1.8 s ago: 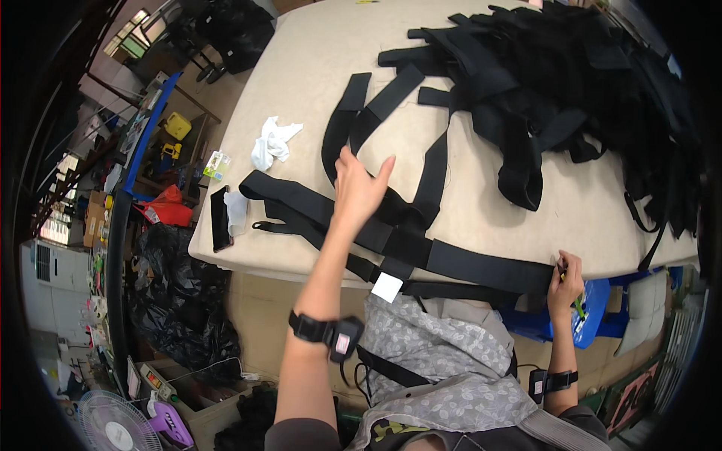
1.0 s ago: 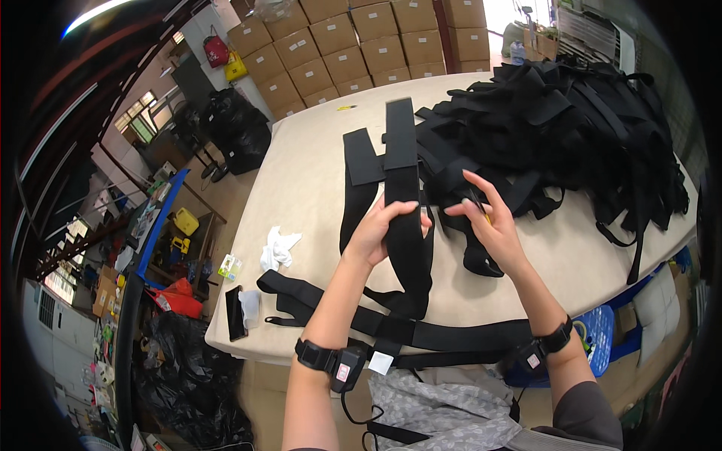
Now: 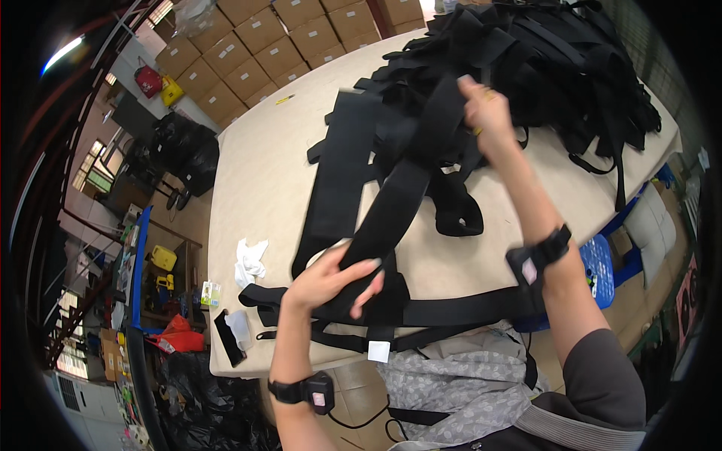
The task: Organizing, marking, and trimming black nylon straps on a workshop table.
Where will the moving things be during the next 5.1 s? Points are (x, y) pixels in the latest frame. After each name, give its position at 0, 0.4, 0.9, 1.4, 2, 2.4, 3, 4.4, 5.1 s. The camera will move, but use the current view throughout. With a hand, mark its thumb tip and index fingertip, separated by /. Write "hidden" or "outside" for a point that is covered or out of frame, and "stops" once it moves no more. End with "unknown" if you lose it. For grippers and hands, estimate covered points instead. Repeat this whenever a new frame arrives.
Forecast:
black nylon strap harness with white label: (386, 288) (383, 282) (374, 286) (381, 285) (379, 289) (374, 286) (399, 275) (389, 272) (372, 283)
yellow thread snips: (475, 124) (509, 96) (473, 40) (386, 224) (397, 248) (413, 251) (617, 221) (519, 294) (612, 234)
left hand: (370, 259)/(377, 262) (345, 288)/(357, 270) (450, 284)/(425, 235) (339, 247)/(366, 230) (344, 252)/(356, 230) (272, 184)/(279, 175) (287, 215)/(294, 234) (446, 307)/(433, 279) (484, 275)/(497, 285)
right hand: (478, 82)/(484, 104) (485, 62)/(494, 82) outside (365, 244)/(364, 241) (379, 268)/(383, 259) (400, 263)/(399, 261) (629, 190)/(616, 183) (515, 280)/(491, 294) (619, 200)/(608, 200)

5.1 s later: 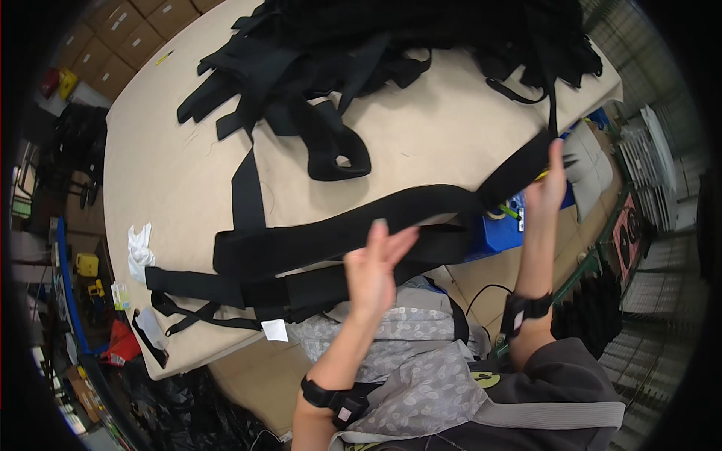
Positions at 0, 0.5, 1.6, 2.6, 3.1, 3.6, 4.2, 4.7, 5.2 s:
black nylon strap harness with white label: (253, 250) (261, 238) (283, 236) (271, 233) (270, 236) (285, 231) (248, 239) (251, 248) (202, 279)
yellow thread snips: (547, 171) (572, 164) (233, 238) (440, 145) (493, 127) (498, 106) (502, 110) (502, 110) hidden
left hand: (382, 225)/(401, 235) (394, 246)/(405, 259) (390, 219)/(406, 211) (263, 234)/(270, 229) (196, 255)/(227, 220) (270, 116)/(240, 122) (161, 151)/(164, 148) (135, 241)/(138, 219) (82, 118)/(112, 90)
right hand: (557, 135)/(542, 134) (589, 134)/(559, 120) (272, 251)/(264, 206) (437, 253)/(431, 214) (488, 129)/(488, 112) (503, 108)/(504, 90) (306, 76)/(327, 76) (216, 18)/(210, 8) (100, 83)/(86, 79)

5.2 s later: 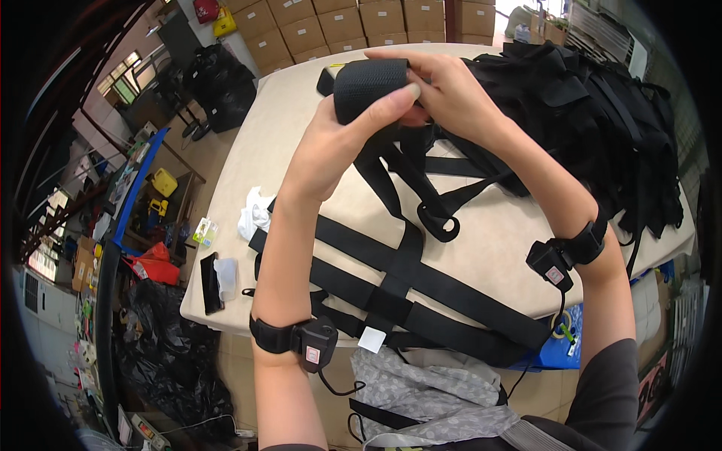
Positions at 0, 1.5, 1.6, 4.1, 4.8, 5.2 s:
black nylon strap harness with white label: (400, 268) (407, 270) (406, 269) (383, 279) (402, 270) (404, 268)
left hand: (400, 91)/(406, 88) (345, 79)/(349, 72) (343, 89)/(345, 85) (239, 132)/(246, 125) (268, 176)/(284, 175) (263, 176)/(278, 177)
right hand: (391, 70)/(370, 52) (573, 81)/(568, 78) (564, 95)/(559, 90) unknown

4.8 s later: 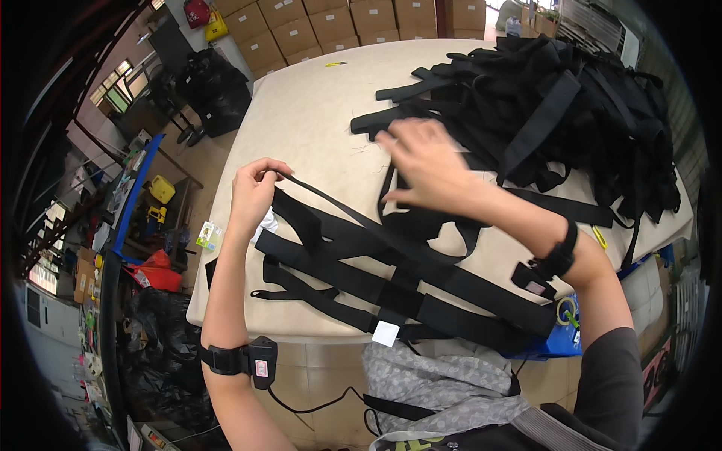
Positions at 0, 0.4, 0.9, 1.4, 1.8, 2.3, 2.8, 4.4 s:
black nylon strap harness with white label: (408, 262) (410, 260) (412, 258) (392, 240) (411, 261) (407, 255) (404, 253) (412, 260)
left hand: (270, 173)/(287, 172) (266, 174)/(281, 175) (247, 162)/(247, 161) (459, 231)/(440, 219) (473, 220)/(488, 243) (464, 202)/(472, 211) (454, 217)/(466, 222) (483, 244)/(481, 233)
right hand: (399, 188)/(394, 142) (373, 218)/(364, 200) (450, 8)/(449, 5) (507, 170)/(494, 165) (488, 240)/(484, 223) (499, 258)/(498, 215) (472, 251)/(462, 209) (627, 203)/(613, 190)

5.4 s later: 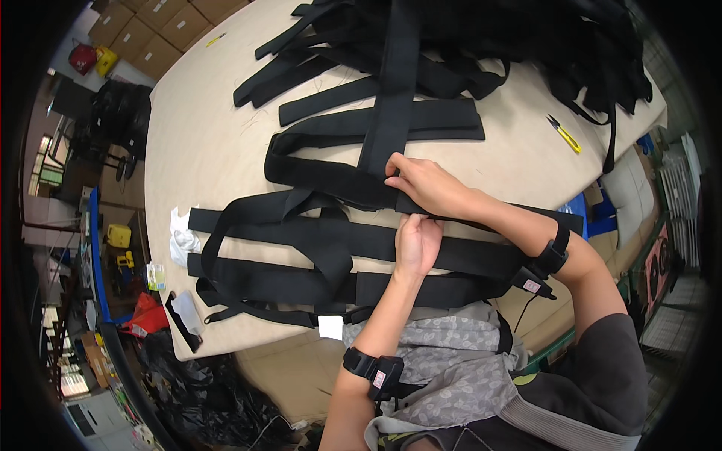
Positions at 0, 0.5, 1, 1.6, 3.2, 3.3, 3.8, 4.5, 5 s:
black nylon strap harness with white label: (334, 231) (339, 228) (337, 231) (337, 231) (327, 239) (328, 238) (326, 240) (323, 230) (320, 227)
yellow thread snips: (566, 135) (566, 135) (566, 135) (566, 135) (475, 167) (435, 191) (419, 193) (425, 263) (433, 222)
left hand: (422, 206)/(431, 189) (400, 186)/(411, 175) (366, 182)/(391, 172) (397, 183)/(421, 171) (373, 187)/(380, 196) (376, 186)/(383, 194) (377, 188)/(383, 195) (334, 178)/(366, 170) (322, 197)/(350, 177)
right hand: (392, 180)/(397, 172) (430, 162)/(430, 166) (691, 141)/(679, 133) (436, 213)/(430, 166) (489, 162)/(484, 151) (432, 197)/(436, 180) (418, 198)/(424, 187) (432, 264)/(426, 242) (423, 226)/(422, 228)

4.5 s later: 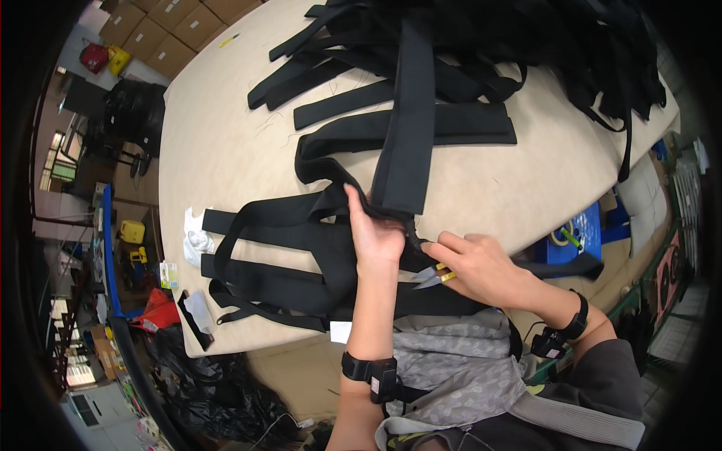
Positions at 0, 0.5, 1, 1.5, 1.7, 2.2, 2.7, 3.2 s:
black nylon strap harness with white label: (336, 237) (333, 233) (332, 236) (334, 237) (328, 241) (333, 238) (358, 244) (350, 238)
yellow thread snips: (437, 274) (445, 232) (439, 228) (449, 230) (447, 217) (452, 214) (638, 108) (672, 153)
left hand: (348, 184)/(380, 176) (335, 202)/(364, 183) (335, 203)/(362, 184) (338, 204)/(364, 185) (334, 203)/(362, 184) (390, 218)/(389, 205) (419, 259)/(419, 257) (387, 260)/(384, 244)
right hand: (444, 272)/(439, 251) (436, 234)/(435, 235) (431, 231)/(431, 232) (431, 233)/(433, 233) (441, 226)/(441, 224) (452, 202)/(427, 192) (637, 84)/(639, 97) (677, 134)/(676, 143)

